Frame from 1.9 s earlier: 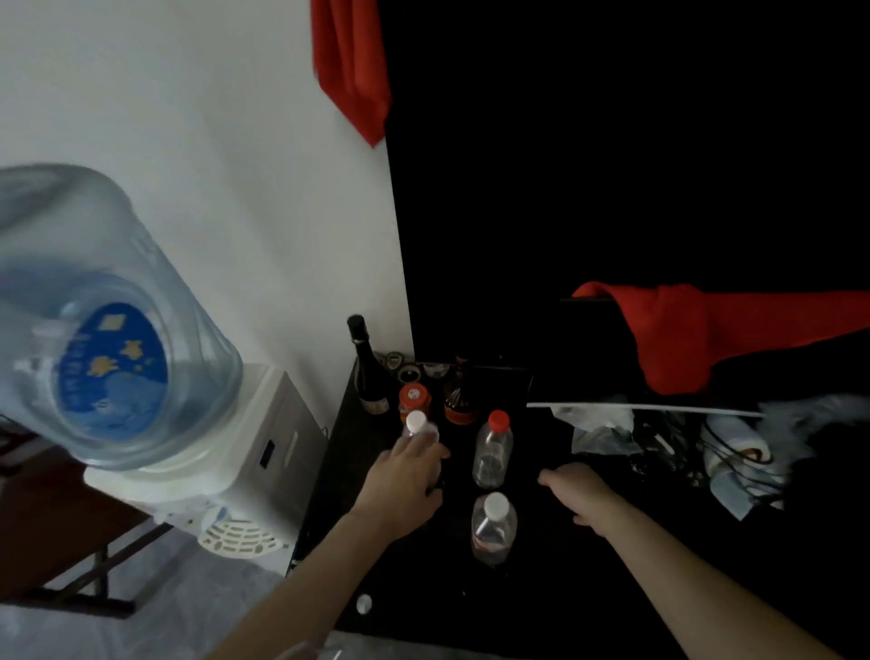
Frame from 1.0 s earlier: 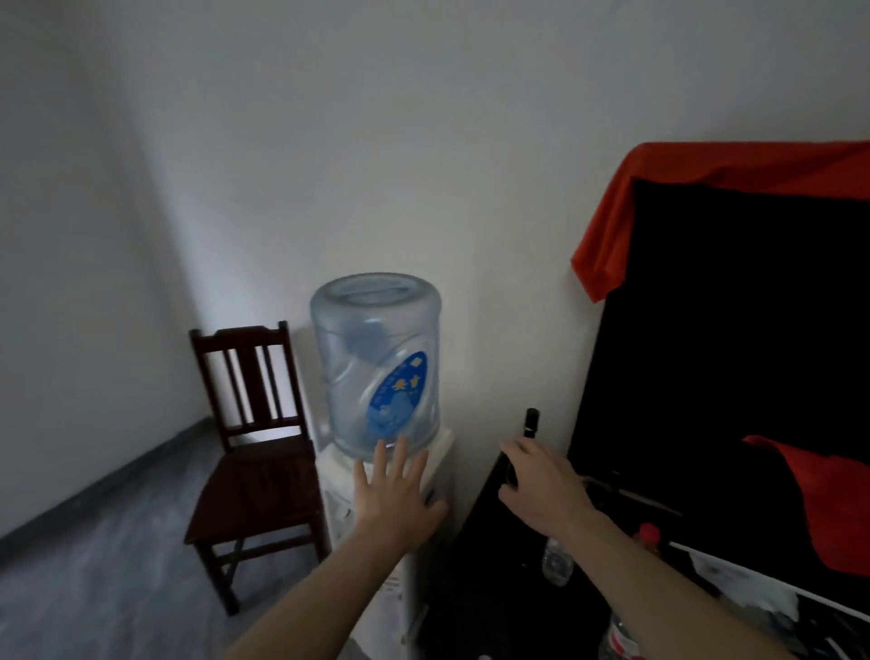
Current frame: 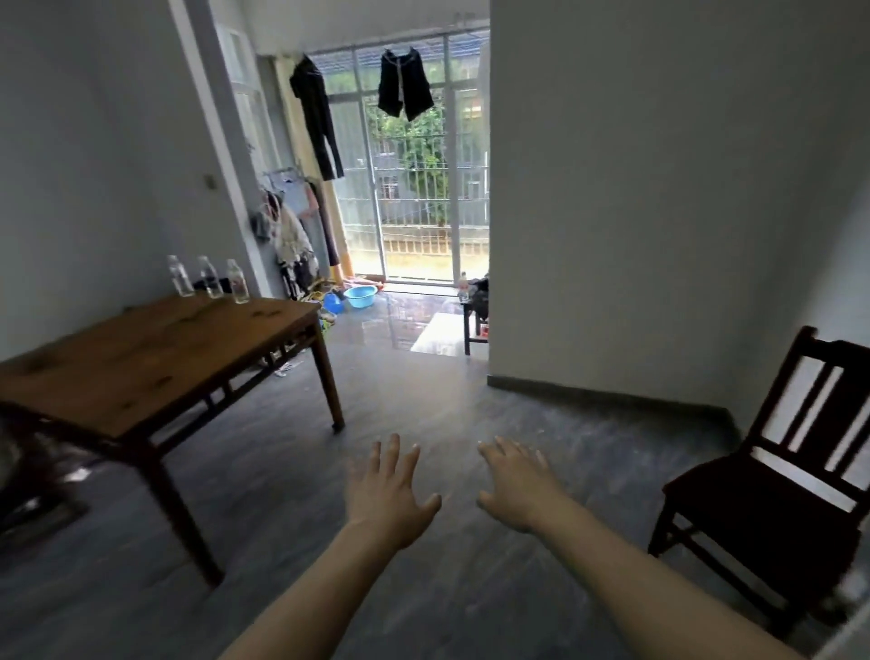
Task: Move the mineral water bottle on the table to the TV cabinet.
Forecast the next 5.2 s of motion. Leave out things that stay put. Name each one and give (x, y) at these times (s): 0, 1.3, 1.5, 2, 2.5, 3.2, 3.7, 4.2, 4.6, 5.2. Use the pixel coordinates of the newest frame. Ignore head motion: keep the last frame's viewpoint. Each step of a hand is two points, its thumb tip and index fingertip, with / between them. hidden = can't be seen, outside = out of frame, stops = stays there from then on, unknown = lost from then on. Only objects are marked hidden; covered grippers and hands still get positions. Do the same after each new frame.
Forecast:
left hand: (440, 487)/(414, 434) (323, 355)/(309, 332) (345, 334)/(332, 315) (349, 300)/(336, 287) (354, 270)/(344, 261) (374, 246)/(364, 239) (355, 242)/(344, 237) (331, 244)/(320, 241) (319, 245)/(307, 243) (292, 252)/(278, 254)
right hand: (476, 494)/(481, 438) (344, 362)/(349, 334) (363, 335)/(368, 312) (363, 301)/(366, 284) (368, 264)/(371, 251) (384, 245)/(385, 234) (364, 242)/(363, 233) (342, 239)/(339, 232) (330, 237)/(325, 231) (299, 246)/(289, 244)

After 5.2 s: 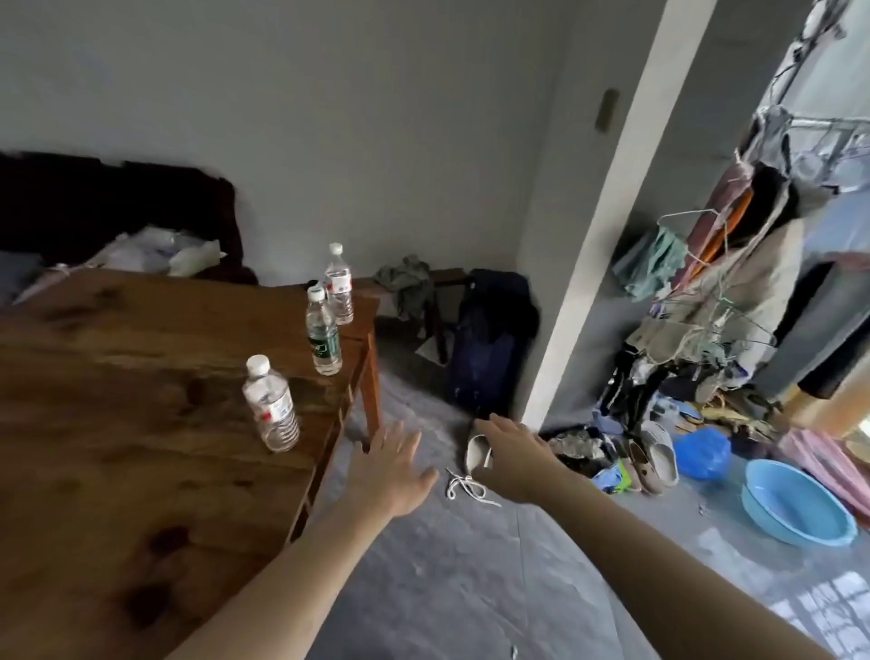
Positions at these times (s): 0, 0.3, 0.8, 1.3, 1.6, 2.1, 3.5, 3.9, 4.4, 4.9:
clear water bottle with red-and-white label and white cap: (270, 406) (270, 406) (270, 406) (270, 406) (270, 406) (267, 406) (187, 359) outside outside hidden
left hand: (438, 460)/(416, 421) (397, 433)/(376, 410) (372, 411)/(350, 400) (346, 441)/(324, 435) (312, 460)/(269, 452) (291, 413)/(255, 403) (214, 361)/(161, 348) outside outside unknown
right hand: (471, 468)/(474, 420) (413, 428)/(410, 388) (355, 384)/(351, 370) (312, 419)/(302, 410) (311, 418)/(303, 408) (309, 430)/(299, 414) (243, 387)/(231, 424) (46, 508)/(50, 568) outside outside

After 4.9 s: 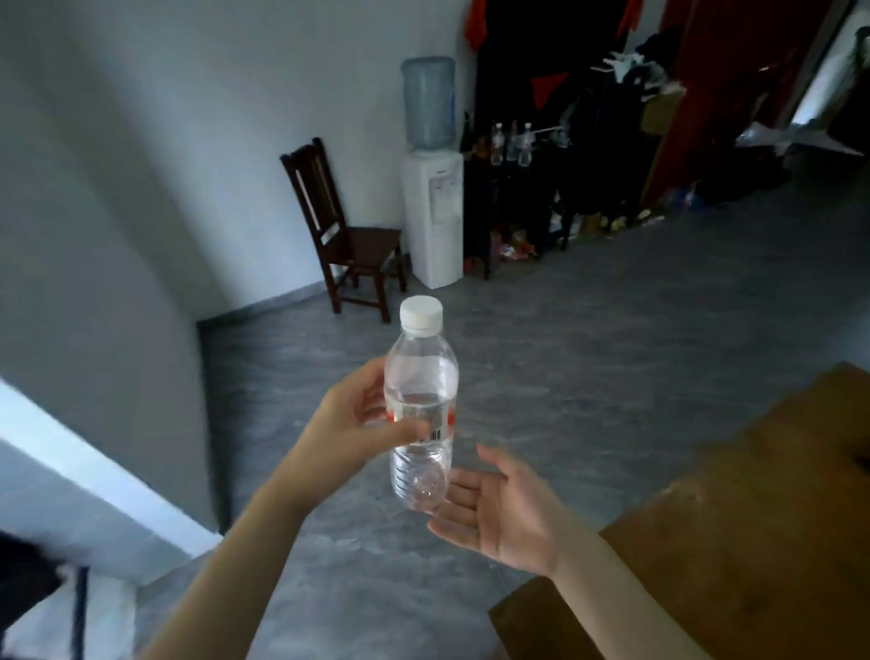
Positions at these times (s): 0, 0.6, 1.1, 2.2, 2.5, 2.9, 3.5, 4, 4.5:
clear water bottle with red-and-white label and white cap: (420, 406) (253, 376) (264, 304) (356, 155) (366, 138) (407, 126) (463, 94) (480, 85) (507, 86)
left hand: (429, 430)/(422, 374) (256, 391)/(260, 344) (266, 311)/(273, 283) (358, 155)/(361, 144) (365, 139)/(371, 129) (407, 128)/(411, 118) (465, 97)/(467, 89) (481, 87)/(483, 80) (508, 88)/(510, 81)
right hand: (469, 450)/(427, 480) (327, 416)/(288, 453) (320, 355)/(291, 382) (384, 197)/(369, 217) (390, 181)/(375, 197) (427, 163)/(412, 178) (483, 126)/(465, 140) (494, 114)/(479, 127) (515, 112)/(502, 125)

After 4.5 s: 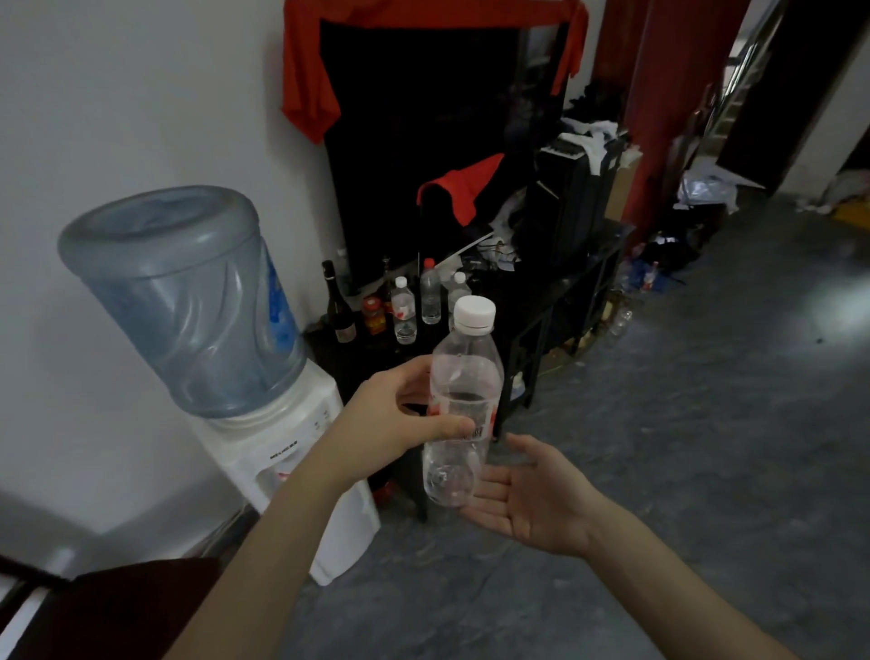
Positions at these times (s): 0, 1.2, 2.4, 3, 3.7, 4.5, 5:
clear water bottle with red-and-white label and white cap: (462, 404) (521, 254) (484, 287) (485, 315) (490, 312) hidden hidden
left hand: (473, 428)/(470, 368) (531, 261)/(512, 243) (495, 294)/(477, 280) (495, 322)/(476, 313) (471, 332)/(449, 317) (387, 225)/(350, 200) (368, 309)/(310, 287)
right hand: (496, 438)/(454, 480) (532, 287)/(518, 318) (488, 311)/(485, 329) (488, 324)/(486, 332) (484, 284)/(487, 293) (403, 214)/(384, 195) (377, 285)/(333, 247)

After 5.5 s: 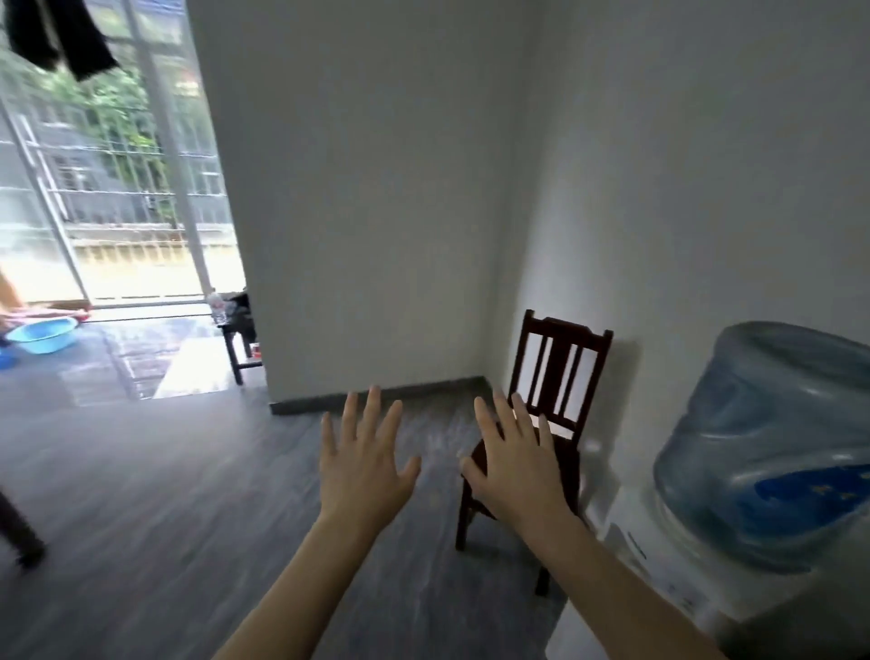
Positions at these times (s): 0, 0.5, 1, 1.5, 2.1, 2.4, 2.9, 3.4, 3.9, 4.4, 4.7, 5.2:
left hand: (418, 448)/(393, 392) (159, 488)/(99, 438) outside outside outside outside outside outside outside outside outside outside
right hand: (461, 451)/(480, 396) (263, 447)/(277, 393) outside outside outside outside outside outside outside outside outside outside

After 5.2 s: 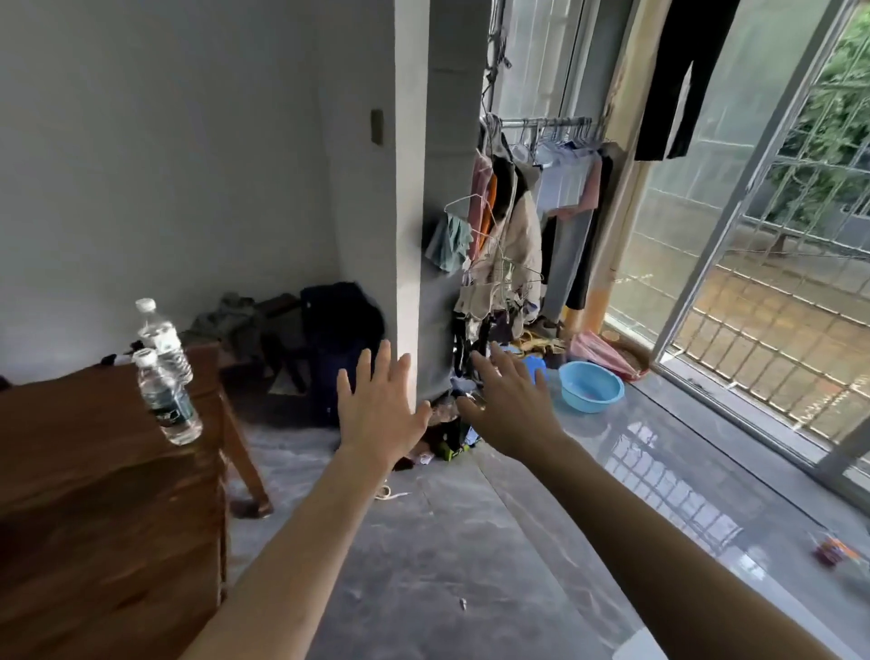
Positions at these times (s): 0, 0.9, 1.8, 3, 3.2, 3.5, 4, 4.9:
clear water bottle with green label and green-and-white cap: (167, 399) (167, 399) (167, 399) (159, 396) (155, 391) (135, 355) (134, 338) (151, 439)
left hand: (428, 398)/(404, 347) (328, 340)/(291, 315) (186, 350)/(142, 338) (185, 383)/(151, 383) (182, 379)/(142, 373) (158, 340)/(115, 338) (160, 325)/(117, 317) (172, 408)/(109, 422)
right hand: (460, 395)/(476, 347) (350, 331)/(340, 298) (208, 352)/(190, 330) (189, 400)/(173, 393) (180, 388)/(172, 391) (179, 380)/(176, 408) (168, 365)/(162, 394) (163, 474)/(192, 495)

